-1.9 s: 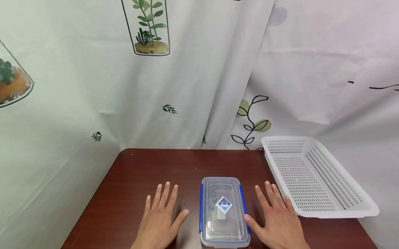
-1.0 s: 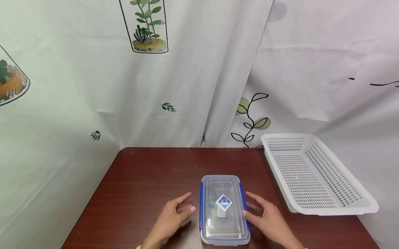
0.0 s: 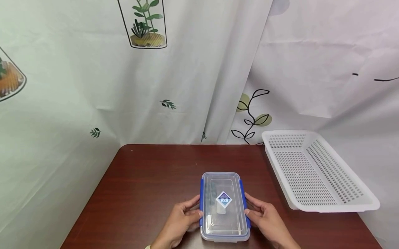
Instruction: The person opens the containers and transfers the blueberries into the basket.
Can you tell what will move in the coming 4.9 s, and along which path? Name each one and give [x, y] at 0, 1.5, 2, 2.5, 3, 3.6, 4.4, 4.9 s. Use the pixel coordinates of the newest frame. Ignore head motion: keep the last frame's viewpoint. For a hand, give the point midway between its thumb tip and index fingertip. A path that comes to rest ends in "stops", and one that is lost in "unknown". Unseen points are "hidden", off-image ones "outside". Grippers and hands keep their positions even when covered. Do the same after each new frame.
left hand: [199, 207] [198, 206] [196, 205] [194, 205] [193, 201] [202, 205] stops

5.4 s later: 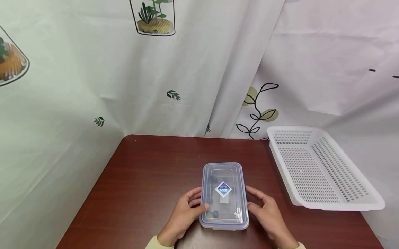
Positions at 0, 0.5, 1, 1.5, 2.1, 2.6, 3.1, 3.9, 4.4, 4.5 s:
clear plastic lid with diamond label: [224, 194] [225, 195] [226, 195] [226, 194] [213, 189] [178, 190] [161, 200] stops
left hand: [203, 199] [203, 199] [204, 199] [205, 198] [190, 194] [156, 196] [139, 203] [142, 197] [190, 192] [196, 195]
right hand: [244, 198] [245, 196] [244, 194] [244, 194] [232, 189] [195, 187] [176, 198] [171, 199] [197, 200] [205, 200]

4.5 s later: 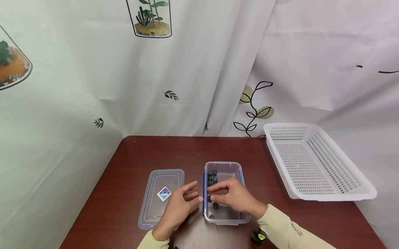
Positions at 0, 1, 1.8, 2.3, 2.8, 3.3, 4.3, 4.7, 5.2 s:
blueberry: [216, 205] [216, 205] [216, 188] [273, 160] [277, 143] stops
left hand: [197, 193] [205, 200] stops
right hand: [206, 197] [211, 207] [215, 192] [273, 160] [302, 164] [279, 162] [210, 210] [207, 218] [208, 222]

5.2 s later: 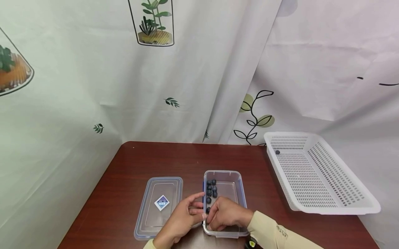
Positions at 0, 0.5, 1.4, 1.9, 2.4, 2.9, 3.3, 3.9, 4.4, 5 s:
blueberry: [209, 228] [209, 228] [234, 182] [296, 157] [293, 178] stops
blueberry: [208, 211] [208, 211] [208, 211] [208, 211] [208, 211] [208, 211] [208, 211] [208, 211] [209, 211] [210, 228]
right hand: [206, 231] [206, 232] [234, 182] [298, 158] unknown

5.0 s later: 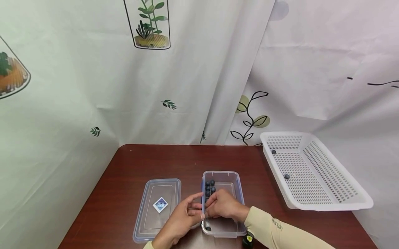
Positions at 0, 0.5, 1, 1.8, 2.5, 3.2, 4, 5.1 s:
blueberry: [208, 228] [208, 228] [208, 228] [246, 169] [294, 186] hidden hidden hidden
right hand: [203, 216] [205, 231] [206, 230] [246, 171] [304, 172] [256, 167] [211, 193] [208, 199]

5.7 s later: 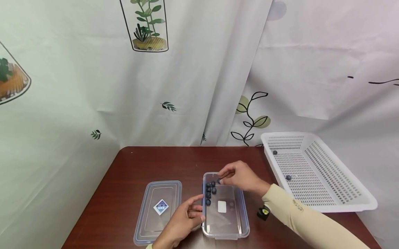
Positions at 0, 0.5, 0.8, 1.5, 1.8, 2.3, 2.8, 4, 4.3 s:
blueberry: [219, 181] [272, 161] [298, 167] [278, 155] stops
blueberry: [214, 191] [214, 191] [214, 191] [214, 191] [214, 191] [214, 191] [214, 191] [214, 189] [218, 182]
right hand: [218, 181] [272, 161] [298, 167] [285, 165] [259, 166] [224, 179] [213, 188] [211, 188] [214, 181]

